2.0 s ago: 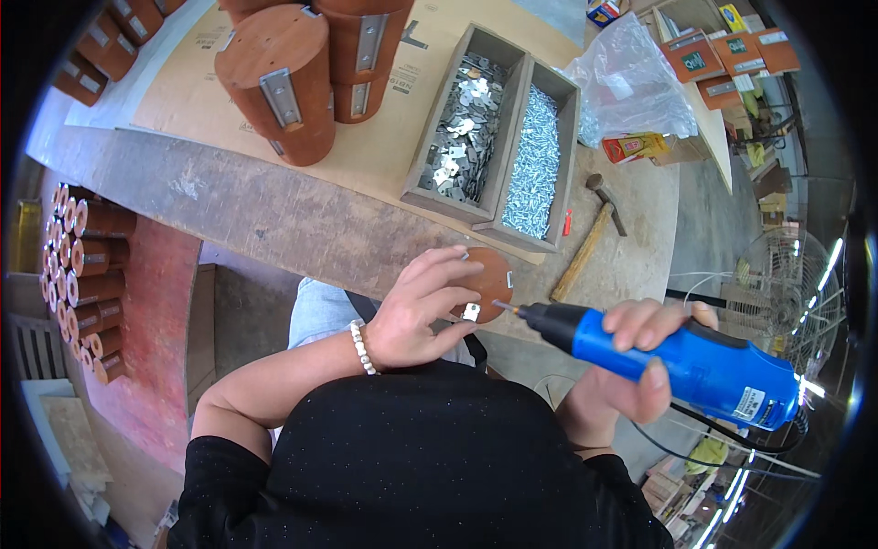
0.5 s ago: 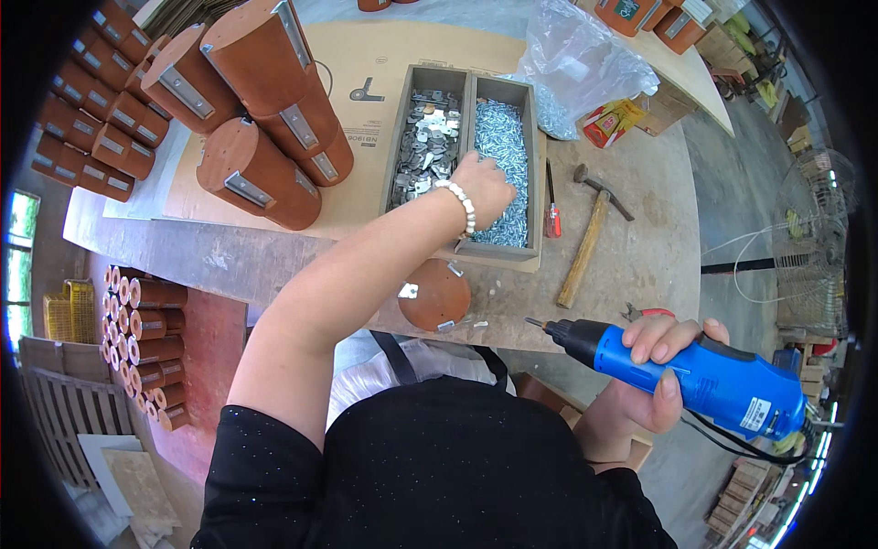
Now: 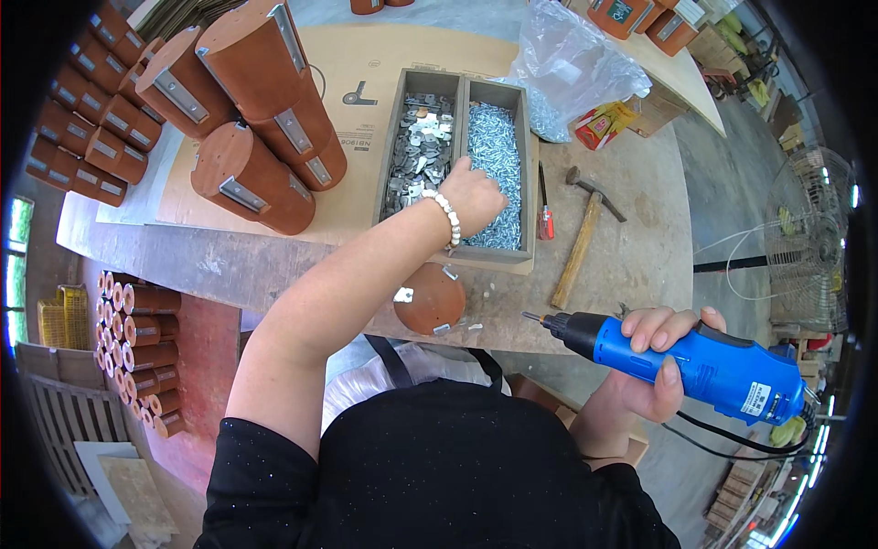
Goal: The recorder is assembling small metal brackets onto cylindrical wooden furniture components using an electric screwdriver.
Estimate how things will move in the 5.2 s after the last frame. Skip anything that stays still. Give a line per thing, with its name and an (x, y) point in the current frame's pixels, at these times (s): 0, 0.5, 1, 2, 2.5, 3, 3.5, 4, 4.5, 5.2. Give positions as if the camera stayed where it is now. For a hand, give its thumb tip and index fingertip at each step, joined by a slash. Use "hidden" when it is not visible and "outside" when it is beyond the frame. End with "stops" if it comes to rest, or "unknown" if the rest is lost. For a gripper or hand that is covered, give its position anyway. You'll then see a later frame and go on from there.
blue electric screwdriver: (679, 360) (691, 370) (687, 369) (668, 396) (667, 394) (679, 399) (682, 396) stops
small silver screw: hidden hidden (482, 285) (482, 314) (486, 302) (504, 311) stops
left hand: (478, 208)/(486, 209) (486, 207)/(489, 207) (471, 278)/(478, 283) (478, 309)/(481, 317) (483, 266)/(497, 246) (414, 203)/(425, 192) (414, 204)/(418, 195) (410, 203)/(415, 197) (418, 194)/(415, 191) (409, 209)/(415, 198)
right hand: (670, 370)/(718, 302) (680, 375)/(733, 308) (708, 412)/(771, 318) (656, 449)/(763, 357) (657, 444)/(759, 359) (681, 442)/(761, 354) (691, 434)/(767, 350) (692, 434)/(767, 350) (693, 428)/(764, 343) (690, 428)/(762, 340)

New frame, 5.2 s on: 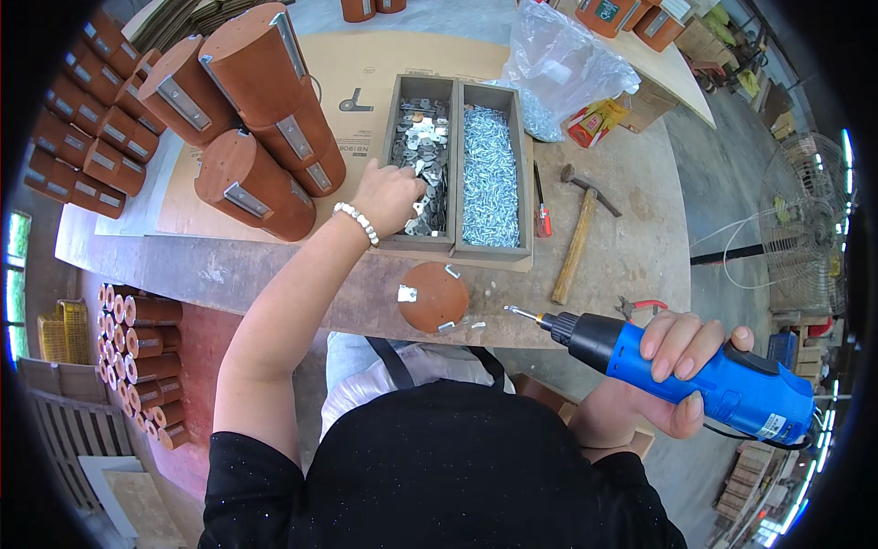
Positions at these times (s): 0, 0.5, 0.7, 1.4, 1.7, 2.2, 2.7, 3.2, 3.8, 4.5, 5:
blue electric screwdriver: (682, 372) (685, 376) (681, 372) (652, 369) (612, 377) (574, 386) (562, 378) (562, 388) (558, 384) (565, 366) (566, 354)
small silver screw: (509, 309) (515, 309) (509, 311) (478, 316) (434, 322) (400, 326) (397, 326) (396, 327) hidden hidden hidden
left hand: (408, 213)/(413, 202) (436, 257)/(436, 248) (440, 321)/(444, 315) (430, 341)/(433, 317) stops
right hand: (695, 407)/(759, 318) (697, 409)/(759, 326) (695, 405)/(755, 319) (665, 406)/(732, 309) (593, 412)/(691, 311) (531, 409)/(624, 313) (517, 403)/(591, 314) (509, 407)/(569, 334) (504, 399)/(566, 317) (510, 390)/(574, 295) (512, 372)/(586, 268)

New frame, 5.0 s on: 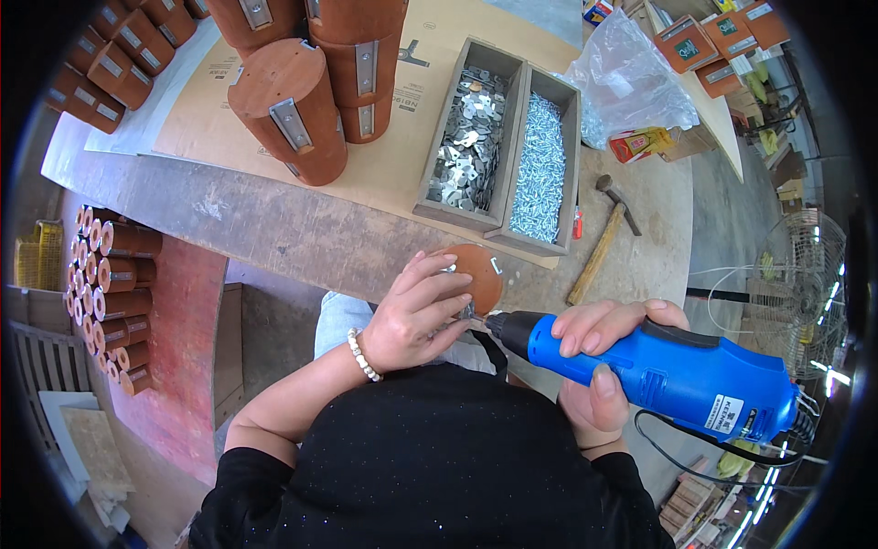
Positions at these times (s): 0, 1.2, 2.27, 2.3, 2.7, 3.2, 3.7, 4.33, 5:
blue electric screwdriver: (648, 368) (653, 355) (658, 346) (660, 346) (644, 383) (679, 350) (688, 360) (687, 359) (659, 309)
small silver screw: hidden hidden hidden hidden hidden (489, 302) (510, 311) (499, 327) (496, 325)
small flat metal bracket: hidden (468, 312) (468, 311) (470, 311) (469, 314) (467, 314) hidden hidden (494, 302)
right hand: (594, 379)/(676, 295) (593, 356)/(668, 280) (546, 344)/(621, 258) (546, 343)/(620, 259) (548, 383)/(644, 300) (665, 360)/(721, 266) (677, 372)/(727, 283) (691, 374)/(727, 280) (698, 308)/(698, 254)

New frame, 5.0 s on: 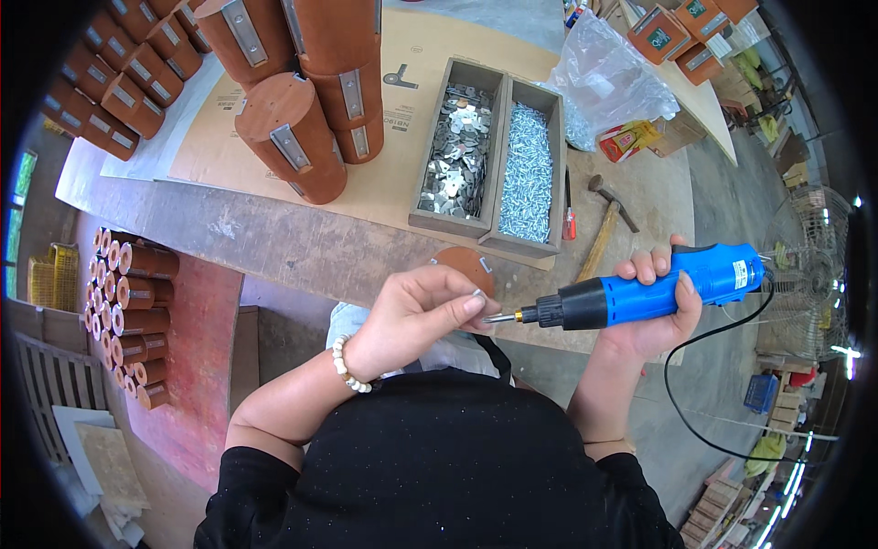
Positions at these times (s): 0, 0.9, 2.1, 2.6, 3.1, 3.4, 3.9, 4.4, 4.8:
blue electric screwdriver: (648, 291) (655, 296) (660, 306) (659, 311) (660, 321) (665, 338) (662, 341) (654, 356) (660, 333)
small silver screw: (486, 320) (495, 318) (493, 304) (485, 309) (479, 302) (479, 309) hidden hidden hidden
small flat metal bracket: (479, 295) (488, 312) hidden hidden (474, 302) (476, 309) (477, 315) (470, 315) (464, 314)
left hand: (475, 299)/(480, 301) (480, 314)/(484, 303) (469, 300)/(480, 285) (469, 305)/(478, 289) (477, 309)/(471, 297) (478, 316)/(469, 306) (472, 320)/(468, 312) (473, 335)/(474, 325) (475, 329)/(474, 298)
right hand: (687, 285)/(681, 231) (697, 287)/(688, 242) (701, 309)/(707, 250) (699, 319)/(706, 248) (677, 337)/(708, 251) (662, 370)/(713, 271) (627, 365)/(686, 258) (591, 391)/(661, 292) (600, 352)/(670, 248)

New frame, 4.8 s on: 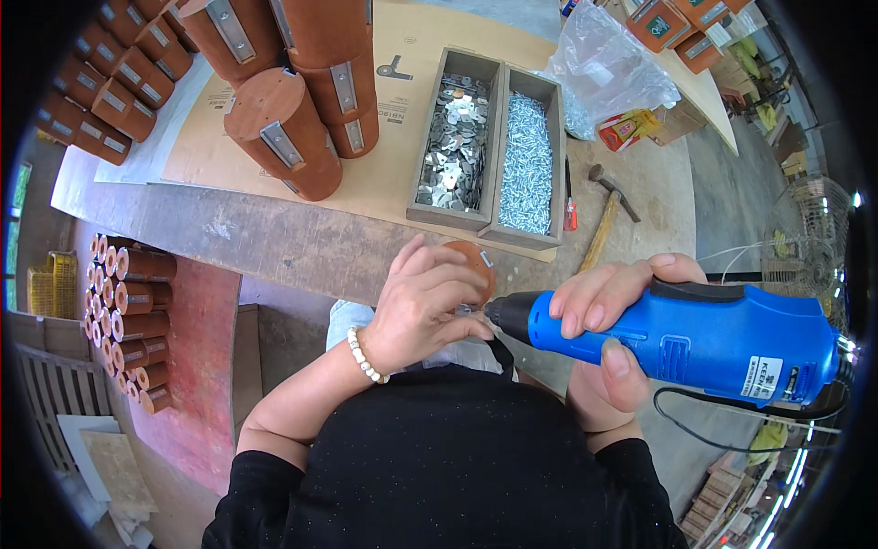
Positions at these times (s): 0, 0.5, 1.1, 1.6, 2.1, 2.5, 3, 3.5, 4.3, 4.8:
blue electric screwdriver: (668, 334) (661, 319) (651, 321) (641, 329) (637, 339) (632, 333) (627, 342) (617, 332) (604, 304) (687, 316)
left hand: (477, 325)/(475, 294) (456, 320)/(457, 299) (457, 317)/(456, 299) (457, 318)/(457, 299) (462, 317)/(461, 297) (460, 308)/(467, 300) (460, 308)/(466, 301) (464, 310)/(466, 302) (468, 311)/(465, 301) (463, 312)/(457, 229)
right hand: (606, 353)/(678, 246) (582, 324)/(646, 235) (554, 325)/(615, 242) (534, 327)/(594, 239) (522, 337)/(578, 246) (518, 333)/(576, 243) (523, 332)/(580, 252) (507, 328)/(554, 248) (518, 314)/(568, 231) (661, 314)/(712, 243)

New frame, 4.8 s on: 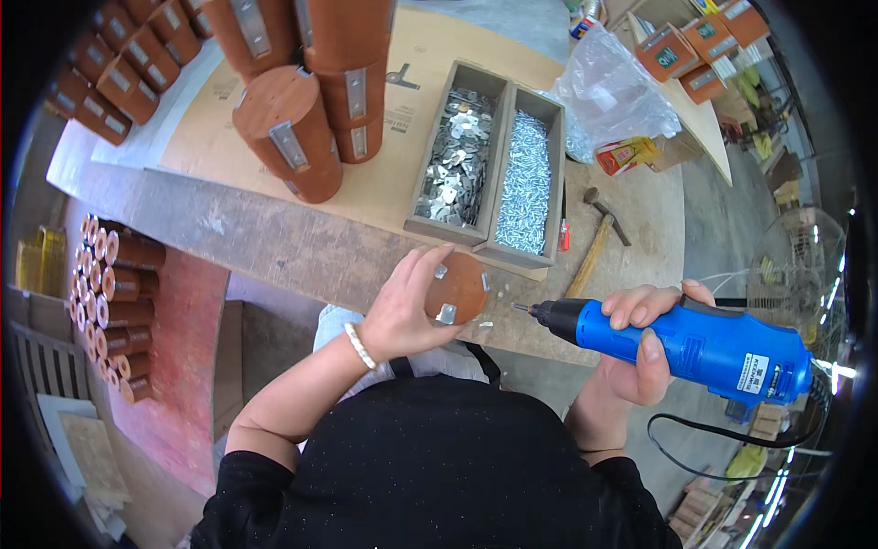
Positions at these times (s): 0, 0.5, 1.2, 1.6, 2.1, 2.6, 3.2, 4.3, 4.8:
blue electric screwdriver: (675, 343) (696, 348) (697, 358) (701, 358) (704, 350) (702, 357) (698, 381) stops
brown wooden cylinder: (456, 288) (459, 289) (460, 290) (460, 290) (460, 290) (460, 290) (460, 290) (460, 290) (474, 284)
small flat metal bracket: (446, 314) (435, 297) (435, 295) (435, 295) (435, 295) (435, 295) (435, 295) (435, 295) hidden
small silver screw: hidden hidden hidden hidden (544, 260) (525, 277) (519, 307) (553, 287) (546, 297)
left hand: (454, 326)/(454, 245) (442, 321)/(492, 235) (509, 226)/(509, 219) (512, 215)/(512, 214) (523, 241)/(530, 233) (512, 273)/(521, 279) (514, 301)/(514, 309) (455, 198)/(454, 188) (482, 324)/(496, 308)
right hand: (651, 340)/(703, 275) (679, 345)/(715, 295) (698, 358)/(727, 313) (700, 357)/(731, 309) (730, 369)/(761, 309) (724, 389)/(765, 315) (692, 431)/(765, 352) (705, 406)/(760, 345) (697, 403)/(748, 342)

